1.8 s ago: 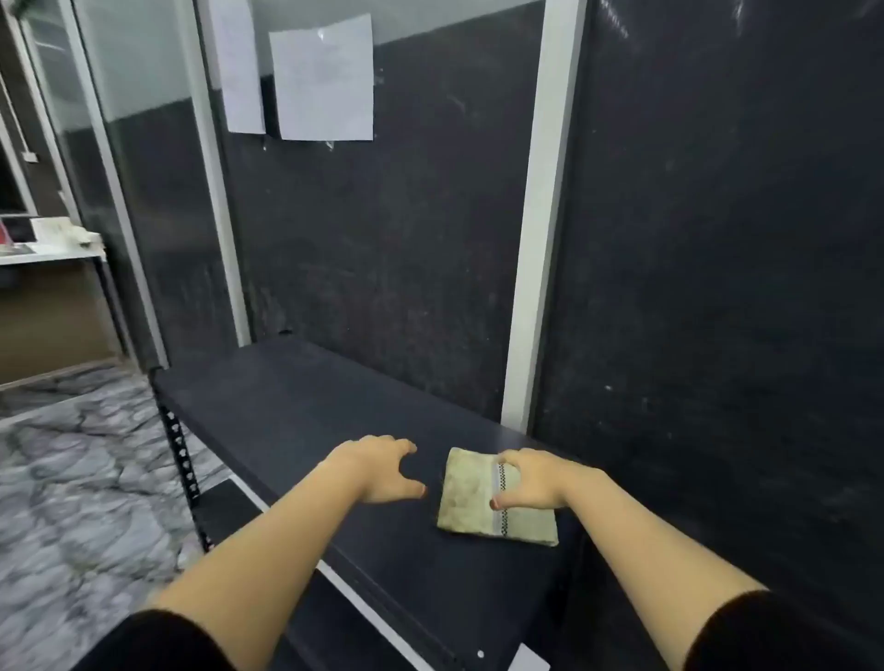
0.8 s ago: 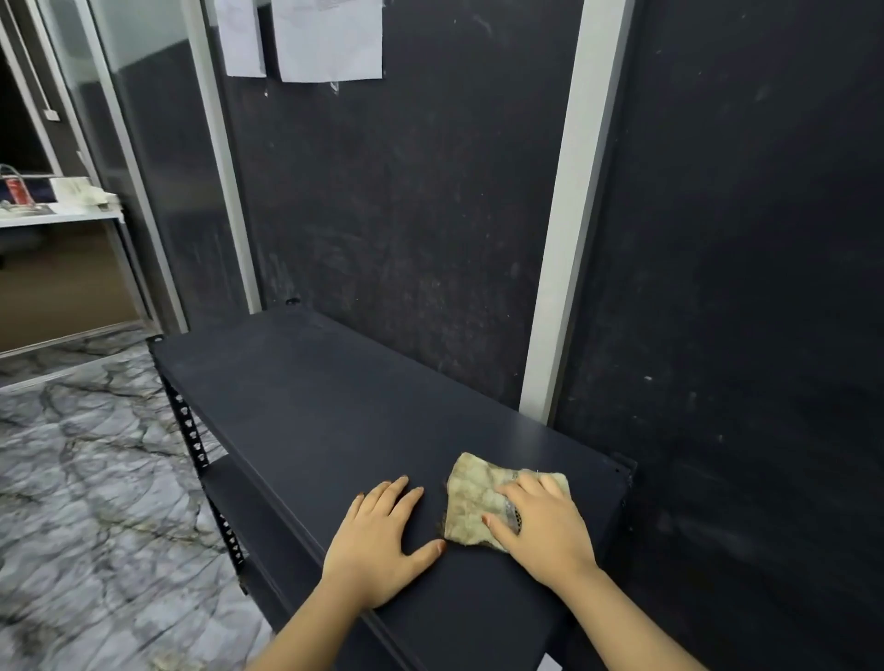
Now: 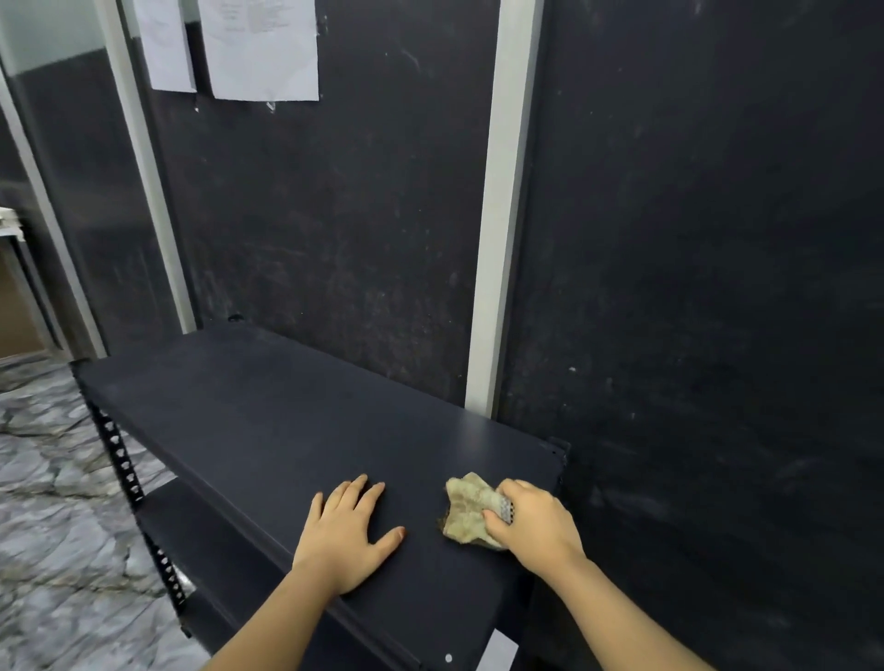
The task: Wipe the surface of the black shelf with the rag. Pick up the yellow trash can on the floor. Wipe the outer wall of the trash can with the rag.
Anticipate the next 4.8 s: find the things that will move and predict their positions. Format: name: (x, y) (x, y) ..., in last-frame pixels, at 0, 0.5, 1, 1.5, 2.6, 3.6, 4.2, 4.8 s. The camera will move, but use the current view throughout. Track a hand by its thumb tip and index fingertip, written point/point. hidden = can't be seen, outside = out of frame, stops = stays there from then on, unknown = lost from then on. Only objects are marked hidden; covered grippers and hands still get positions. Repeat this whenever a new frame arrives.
pale green rag with checkered stripe: (477, 512) (636, 532) (712, 624) outside outside outside outside outside
left hand: (401, 522)/(380, 474) (534, 527)/(516, 476) (639, 604)/(624, 551) (659, 661)/(646, 603) outside outside outside outside
right hand: (486, 507)/(502, 512) (647, 529)/(659, 538) (742, 629)/(735, 625) outside outside outside outside outside

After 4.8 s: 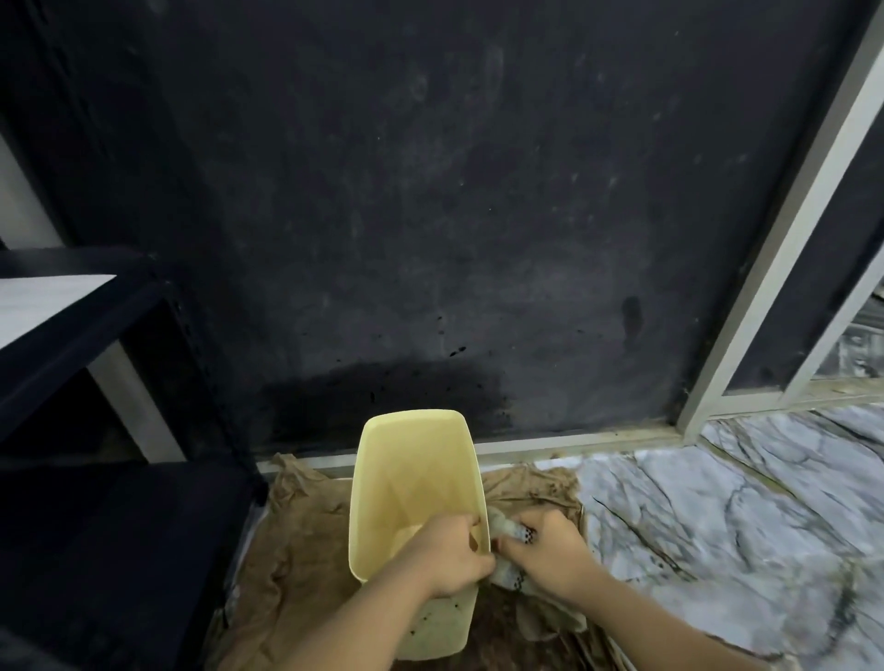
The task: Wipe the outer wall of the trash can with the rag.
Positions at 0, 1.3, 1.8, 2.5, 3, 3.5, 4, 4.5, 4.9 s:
pale green rag with checkered stripe: (512, 553) (389, 551) (432, 542) (414, 553) (423, 530) (472, 562) (461, 574) (397, 548) (425, 540)
yellow plastic trash can: (418, 528) (355, 517) (367, 517) (366, 516) (362, 521) (360, 523) (359, 528) (376, 538) (386, 560)
left hand: (492, 558)/(483, 526) (337, 514)/(351, 524) (363, 506)/(375, 509) (364, 513)/(375, 520) (356, 517)/(371, 520) (353, 517)/(370, 517) (353, 519)/(366, 498) (355, 505)/(360, 517) (357, 522)/(364, 535)
right hand: (500, 540)/(518, 558) (372, 554)/(379, 538) (422, 534)/(423, 522) (407, 555)/(405, 551) (412, 510)/(414, 500) (464, 538)/(468, 543) (454, 555)/(456, 554) (389, 544)/(388, 534) (414, 521)/(415, 503)

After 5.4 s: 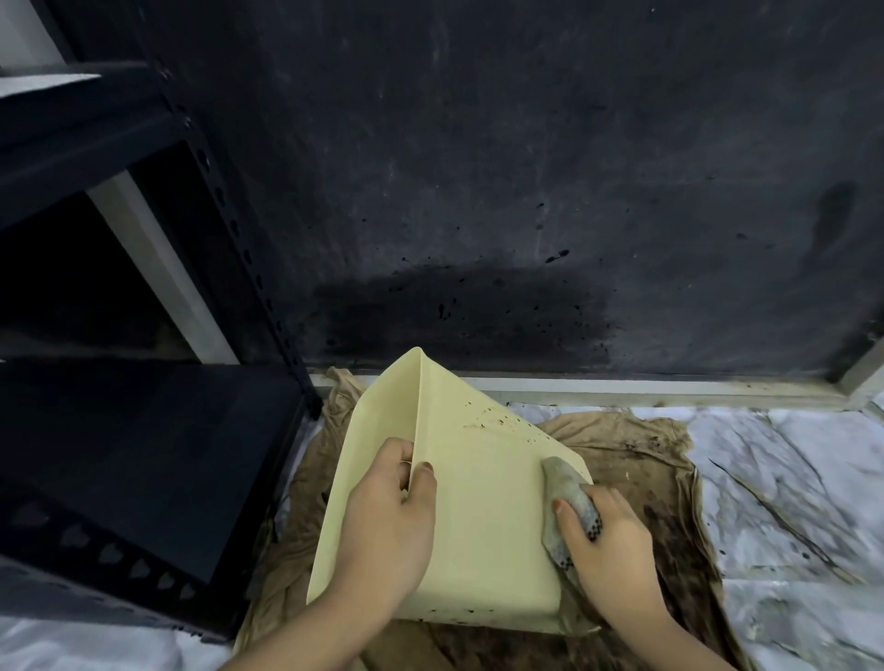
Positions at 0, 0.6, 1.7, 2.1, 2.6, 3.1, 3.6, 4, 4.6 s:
pale green rag with checkered stripe: (568, 523) (497, 480) (572, 527) (501, 443) (584, 472) (557, 513) (535, 428) (608, 478) (602, 537)
yellow plastic trash can: (446, 504) (459, 501) (457, 507) (481, 501) (475, 500) (466, 498) (478, 501) (478, 498) (471, 517)
left hand: (418, 458)/(432, 472) (430, 455)/(434, 478) (435, 424)/(456, 423) (457, 438)/(474, 432) (444, 433)/(463, 425) (430, 430)/(449, 420) (452, 438)/(475, 434) (445, 437)/(467, 440) (442, 389)/(449, 376)
right hand: (559, 506)/(565, 496) (482, 461)/(487, 445) (560, 530)/(565, 518) (485, 447)/(489, 434) (575, 444)/(579, 447) (541, 524)/(550, 508) (524, 402)/(522, 396) (603, 452)/(607, 472) (588, 531)/(596, 516)

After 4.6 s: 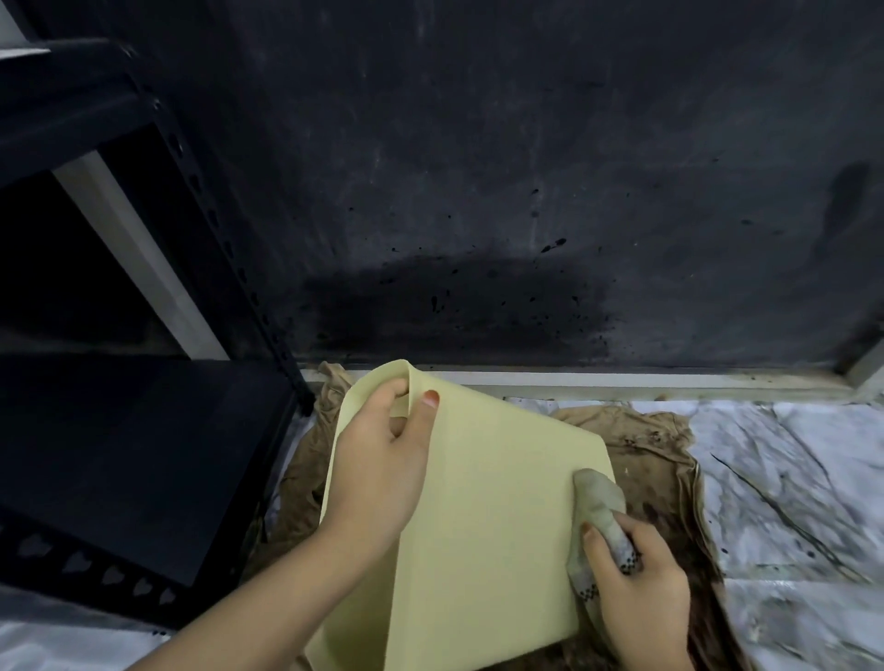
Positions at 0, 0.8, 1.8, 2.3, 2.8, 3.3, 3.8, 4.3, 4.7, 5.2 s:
pale green rag with checkered stripe: (598, 540) (569, 431) (535, 402) (637, 459) (631, 513) (542, 455) (620, 465) (506, 461) (498, 425) (587, 452)
yellow plastic trash can: (456, 523) (470, 504) (477, 508) (473, 506) (481, 513) (459, 450) (453, 448) (452, 445) (449, 446) (441, 452)
left hand: (426, 386)/(434, 372) (462, 416)/(467, 385) (468, 425)/(478, 397) (457, 421)/(476, 398) (478, 410)/(483, 417) (480, 424)/(490, 432) (449, 420)/(469, 423) (445, 419)/(449, 432) (455, 422)/(463, 433) (440, 436)/(458, 418)
right hand: (583, 533)/(592, 517) (555, 396)/(553, 400) (528, 382)/(524, 375) (638, 427)/(635, 437) (625, 511)/(634, 496) (526, 462)/(524, 442) (616, 451)/(615, 472) (495, 474)/(481, 461) (488, 413)/(484, 412) (583, 442)/(577, 438)

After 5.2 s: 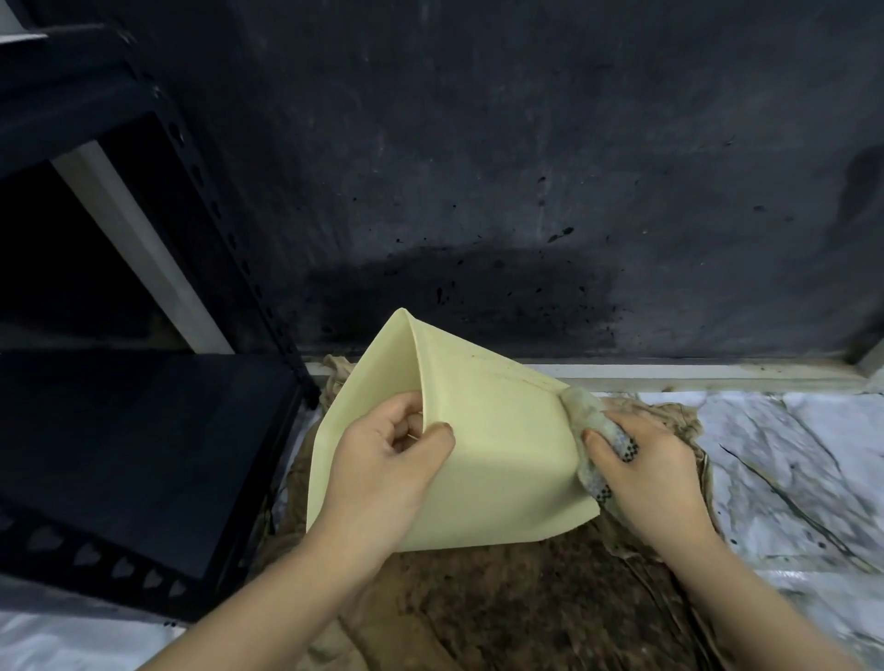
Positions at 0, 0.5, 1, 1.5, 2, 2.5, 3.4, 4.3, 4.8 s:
pale green rag with checkered stripe: (597, 443) (616, 486) (517, 420) (632, 467) (508, 442) (589, 429) (646, 509) (637, 468) (644, 495)
yellow plastic trash can: (450, 443) (463, 450) (477, 449) (462, 453) (468, 447) (468, 451) (491, 473) (475, 477) (484, 483)
left hand: (449, 427)/(467, 409) (424, 384)/(442, 396) (443, 395)/(472, 387) (424, 398)/(442, 410) (428, 389)/(445, 404) (431, 395)/(463, 399) (443, 381)/(480, 372) (457, 412)/(484, 394) (422, 397)/(454, 381)
right hand: (592, 433)/(586, 429) (608, 491)/(609, 475) (505, 417)/(502, 411) (627, 470)/(625, 459) (497, 460)/(491, 440) (584, 403)/(589, 426) (627, 509)/(635, 500) (631, 462)/(631, 473) (640, 492)/(642, 483)

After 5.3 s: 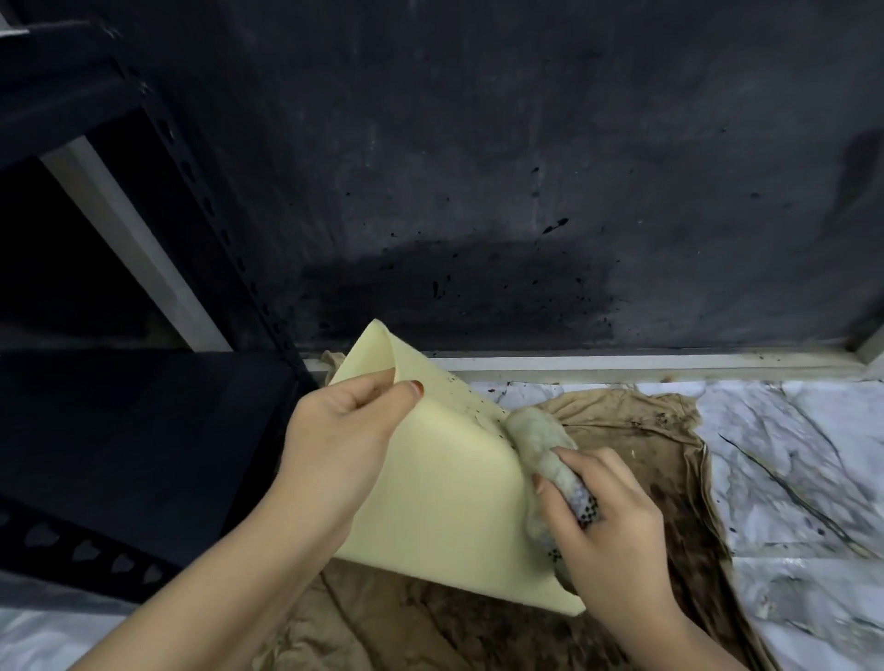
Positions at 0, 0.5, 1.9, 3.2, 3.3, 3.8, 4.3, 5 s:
pale green rag with checkered stripe: (551, 475) (505, 464) (575, 510) (546, 512) (550, 513) (488, 466) (576, 497) (524, 457)
yellow plastic trash can: (445, 476) (408, 451) (412, 458) (412, 470) (417, 462) (429, 452) stops
left hand: (421, 382)/(432, 404) (425, 407)/(446, 385) (414, 415)/(432, 392) (398, 432)/(431, 430) (399, 429)/(435, 421) (425, 427)/(458, 420) (422, 429)/(459, 419) (420, 435)/(452, 421)
right hand: (542, 484)/(544, 457) (494, 448)/(488, 433) (570, 495)/(568, 503) (539, 510)/(540, 500) (542, 511)/(541, 499) (474, 468)/(471, 448) (571, 496)/(570, 483) (514, 432)/(510, 422)

